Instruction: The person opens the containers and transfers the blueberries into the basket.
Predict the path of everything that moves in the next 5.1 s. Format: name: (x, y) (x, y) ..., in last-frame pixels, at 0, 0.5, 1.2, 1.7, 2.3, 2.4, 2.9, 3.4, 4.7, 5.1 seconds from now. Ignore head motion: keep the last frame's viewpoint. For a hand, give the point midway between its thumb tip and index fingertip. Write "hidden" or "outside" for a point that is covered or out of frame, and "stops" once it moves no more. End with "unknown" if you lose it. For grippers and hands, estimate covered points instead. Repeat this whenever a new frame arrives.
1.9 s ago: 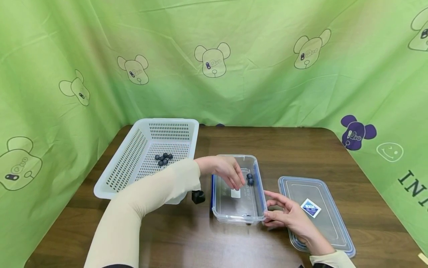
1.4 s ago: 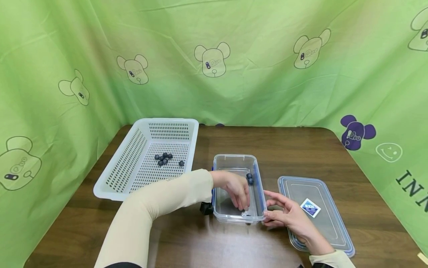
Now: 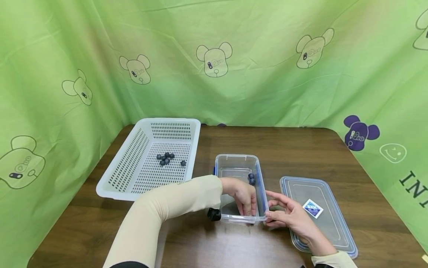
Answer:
blueberry: hidden (255, 198) (231, 160) (201, 146) (177, 153) (177, 155) (177, 164) stops
left hand: (262, 217) (265, 196) (240, 160) (210, 146) (187, 153) (186, 156) (187, 164) (188, 164) (230, 149) (247, 164)

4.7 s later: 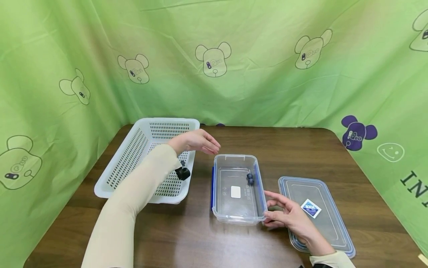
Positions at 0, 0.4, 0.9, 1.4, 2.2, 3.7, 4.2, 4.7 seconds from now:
blueberry: (249, 176) (249, 176) (249, 176) (250, 174) (252, 170) (186, 133) (180, 139) (178, 155)
left hand: (229, 149) (246, 164) (256, 176) (261, 180) (261, 171) (196, 135) (191, 142) (189, 156)

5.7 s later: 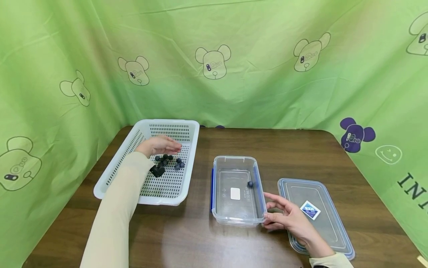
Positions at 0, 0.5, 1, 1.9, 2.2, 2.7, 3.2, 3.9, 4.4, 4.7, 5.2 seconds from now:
blueberry: (250, 184) (250, 184) (250, 184) (250, 184) (251, 187) (251, 191) (251, 166) (226, 139) (199, 138) (185, 140) (172, 148)
left hand: (192, 148) (208, 139) (238, 152) (260, 187) (263, 190) (264, 190) (263, 165) (236, 137) (210, 136) (195, 139) (182, 146)

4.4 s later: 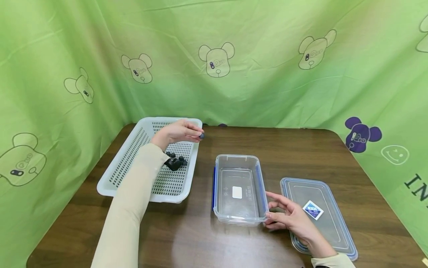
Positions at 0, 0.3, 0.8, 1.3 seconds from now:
blueberry: (201, 136) (187, 138) (174, 146) (174, 156)
left hand: (213, 134) (198, 137) (185, 144) (185, 159)

